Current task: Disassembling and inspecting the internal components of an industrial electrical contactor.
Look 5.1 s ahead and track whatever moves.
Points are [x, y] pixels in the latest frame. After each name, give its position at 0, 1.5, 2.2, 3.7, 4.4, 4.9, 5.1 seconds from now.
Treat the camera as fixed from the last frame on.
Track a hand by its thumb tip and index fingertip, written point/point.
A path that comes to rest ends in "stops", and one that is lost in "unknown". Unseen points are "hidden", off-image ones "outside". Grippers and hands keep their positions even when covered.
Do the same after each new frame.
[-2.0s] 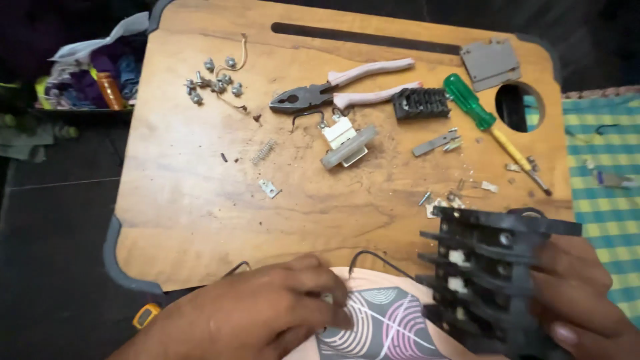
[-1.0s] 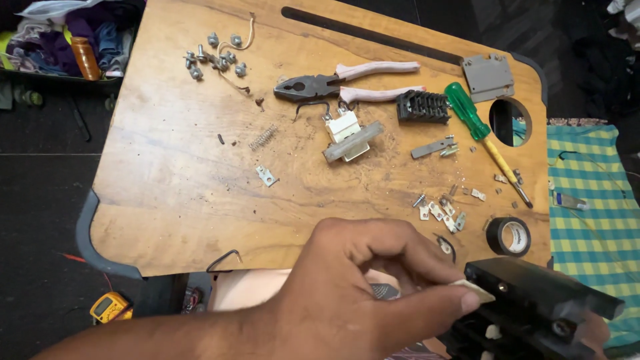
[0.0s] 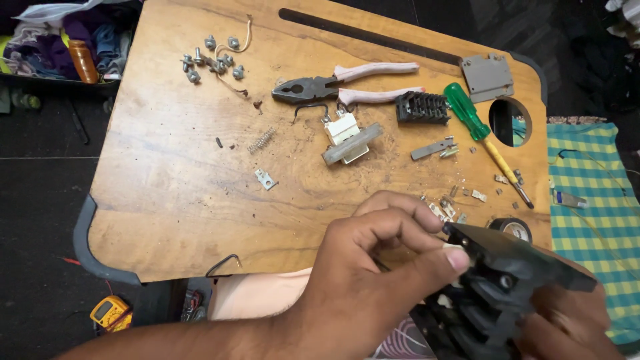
black contactor housing: [495, 295] [415, 244] [419, 241] [421, 242] [418, 243] [417, 240] [426, 237]
left hand: [457, 268]/[444, 273] [372, 198]/[386, 200] [367, 195]/[389, 193] [376, 198]/[403, 189] [382, 193]/[412, 184] [378, 192]/[403, 185] [381, 189]/[398, 188]
right hand: [514, 297]/[514, 268] [473, 278]/[505, 290] [505, 275]/[522, 288] [488, 266]/[543, 281] [490, 249]/[510, 266] [485, 257]/[529, 267] [475, 256]/[526, 262]

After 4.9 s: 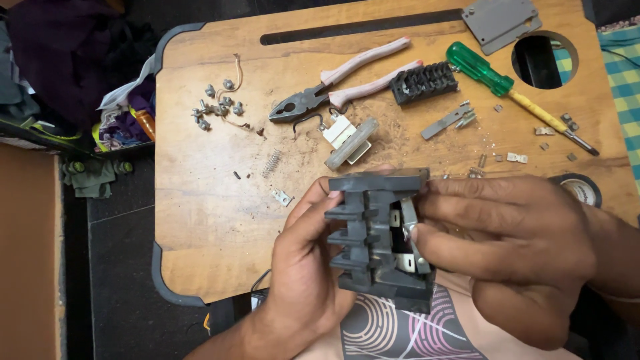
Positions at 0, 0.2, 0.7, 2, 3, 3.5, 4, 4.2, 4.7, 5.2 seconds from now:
black contactor housing: [378, 238] [381, 235] [378, 187] [344, 171] [351, 169] [438, 152] [514, 79] [477, 115] [367, 94] [332, 178]
grey carrier bar with pins: [414, 234] [416, 231] [406, 201] [444, 147] [404, 178] hidden hidden hidden hidden [433, 187]
white slotted plastic link: hidden hidden hidden hidden hidden hidden hidden hidden [442, 125] [454, 129]
left hand: [334, 194]/[365, 179] [329, 193]/[349, 187] [346, 134]/[352, 145] [312, 136]/[359, 132] [329, 117]/[365, 132] [455, 112]/[440, 68] [535, 96]/[505, 27] [519, 76]/[492, 27] [334, 7]/[403, 7] [319, 119]/[359, 100]
right hand: [459, 248]/[512, 256] [440, 249]/[509, 250] [423, 233]/[468, 238] [465, 144]/[438, 117] [409, 185]/[401, 159] [465, 133]/[413, 118] [474, 101]/[443, 90] [455, 113]/[428, 99] [472, 94]/[412, 96] [481, 122]/[455, 116]

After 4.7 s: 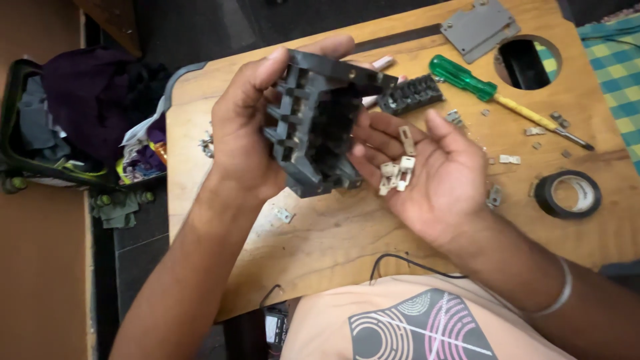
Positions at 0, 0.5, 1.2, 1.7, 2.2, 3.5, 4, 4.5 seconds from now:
black contactor housing: [320, 120] [296, 200] [325, 224] [341, 238] stops
grey carrier bar with pins: hidden [409, 198] [409, 198] [409, 198] [401, 176] [408, 220] [360, 202] [356, 209]
white slotted plastic link: [406, 139] [419, 142] [437, 146] [445, 148] [441, 163] [422, 186] [348, 155] [346, 164]
white slotted plastic link with tab: [406, 171] hidden hidden hidden hidden hidden [442, 168] [441, 171]
white slotted plastic link: [390, 172] hidden hidden hidden hidden hidden [434, 189] hidden
left hand: [276, 52]/[346, 41] [271, 148]/[319, 125] [387, 242]/[364, 178] [386, 194]/[390, 169] [382, 192]/[388, 160] [384, 236]/[382, 197] [325, 197]/[330, 173] [319, 203]/[327, 179]
right hand: [431, 108]/[374, 115] [446, 132]/[421, 129] [448, 140]/[435, 147] [460, 149]/[452, 145] [447, 174]/[442, 162] [432, 193]/[433, 180] [455, 165]/[435, 128] [429, 122]/[434, 141]

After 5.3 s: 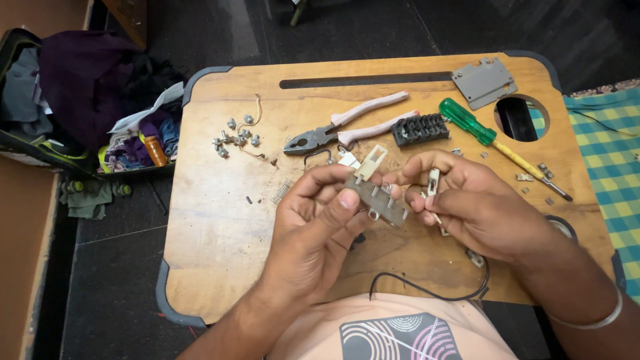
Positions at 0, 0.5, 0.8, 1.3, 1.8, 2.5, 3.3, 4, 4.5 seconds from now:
grey carrier bar with pins: [377, 201] [377, 197] [376, 200] [376, 203] [380, 205] [377, 209] [369, 201] [362, 196] [362, 197]
white slotted plastic link: [371, 163] [367, 161] [366, 164] [370, 169] [371, 170] [368, 172] [353, 161] [344, 157] [346, 158]
white slotted plastic link with tab: [432, 184] [431, 179] [450, 171] [404, 191] [381, 186] [386, 181] [374, 169] [366, 164] [368, 164]
white slotted plastic link: hidden hidden hidden hidden hidden hidden [461, 183] [431, 170] [397, 188]
left hand: [347, 195]/[348, 171] [349, 198]/[353, 169] [350, 202]/[355, 164] [352, 209]/[358, 171] [356, 210]/[361, 173] [345, 206]/[359, 173] [332, 198]/[345, 166] [323, 194]/[335, 160] [327, 197]/[341, 157]
right hand: [428, 205]/[405, 178] [424, 197]/[398, 149] [448, 183]/[448, 168] [421, 200]/[411, 176] [397, 189]/[391, 166] [404, 188]/[410, 154] [474, 190]/[468, 139] [453, 169]/[432, 159] [409, 184]/[408, 156]

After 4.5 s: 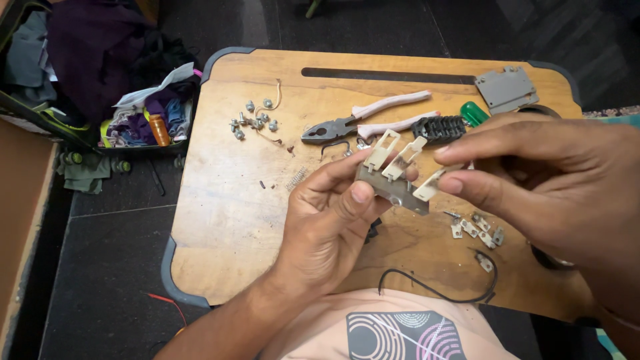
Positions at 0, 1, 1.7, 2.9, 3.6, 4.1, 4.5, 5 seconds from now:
grey carrier bar with pins: [393, 190] [396, 190] [389, 184] [386, 181] [383, 184] [383, 183] [382, 179] [385, 177]
white slotted plastic link: [382, 150] [384, 149] [374, 145] stops
white slotted plastic link with tab: [404, 158] [408, 159] [398, 152] stops
white slotted plastic link: [432, 184] [430, 170] [420, 163] [416, 160] [412, 162] [413, 161] stops
white slotted plastic link: hidden hidden [490, 162] [444, 170] [440, 171] [439, 170] [448, 171] [450, 174]
left hand: [360, 186]/[375, 149] [360, 188]/[372, 153] [354, 181]/[366, 148] [352, 179]/[362, 145] stops
right hand: [446, 181]/[446, 152] [452, 168]/[466, 133] [493, 152]/[543, 112] [448, 175]/[458, 158] [453, 171]/[459, 159] [446, 176]/[451, 159] [447, 178]/[450, 156] [469, 167]/[459, 153]

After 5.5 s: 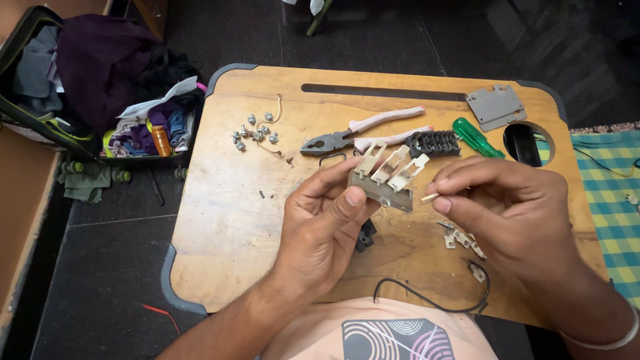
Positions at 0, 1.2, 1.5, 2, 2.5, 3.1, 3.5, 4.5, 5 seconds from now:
black contactor housing: [365, 236] [365, 236] [365, 236] [365, 236] [365, 236] [341, 232] [331, 184] [392, 116] [390, 119]
grey carrier bar with pins: [381, 191] [385, 195] [384, 193] [397, 200] [415, 200] [441, 185] [441, 196] [442, 183] [437, 187]
white slotted plastic link: [370, 159] [379, 162] [378, 160] [383, 169] [395, 171] [421, 157] [415, 171] [408, 160] [399, 172]
white slotted plastic link with tab: [390, 165] [399, 171] [398, 168] [406, 174] [419, 173] [447, 160] [440, 172] [426, 165] [419, 163]
white slotted plastic link: [408, 172] [415, 179] [414, 177] [426, 180] [441, 176] [469, 164] [463, 173] [449, 166] [440, 155]
white slotted plastic link: [432, 197] [426, 187] [425, 187] [439, 187] [456, 183] [486, 171] [481, 177] [477, 162] [460, 153]
left hand: [353, 193]/[359, 160] [361, 197]/[368, 163] [359, 195]/[368, 161] [369, 207]/[374, 171] [386, 211]/[389, 167] [346, 275]/[316, 196] [341, 233]/[310, 164] [354, 129]/[384, 122] [356, 128]/[388, 126]
right hand: [441, 206]/[442, 187] [442, 190]/[490, 151] [442, 194]/[487, 149] [419, 223]/[415, 183] [440, 219]/[431, 186] [460, 203]/[454, 178] [464, 208]/[454, 181] [464, 193]/[466, 169] [463, 184]/[445, 161]

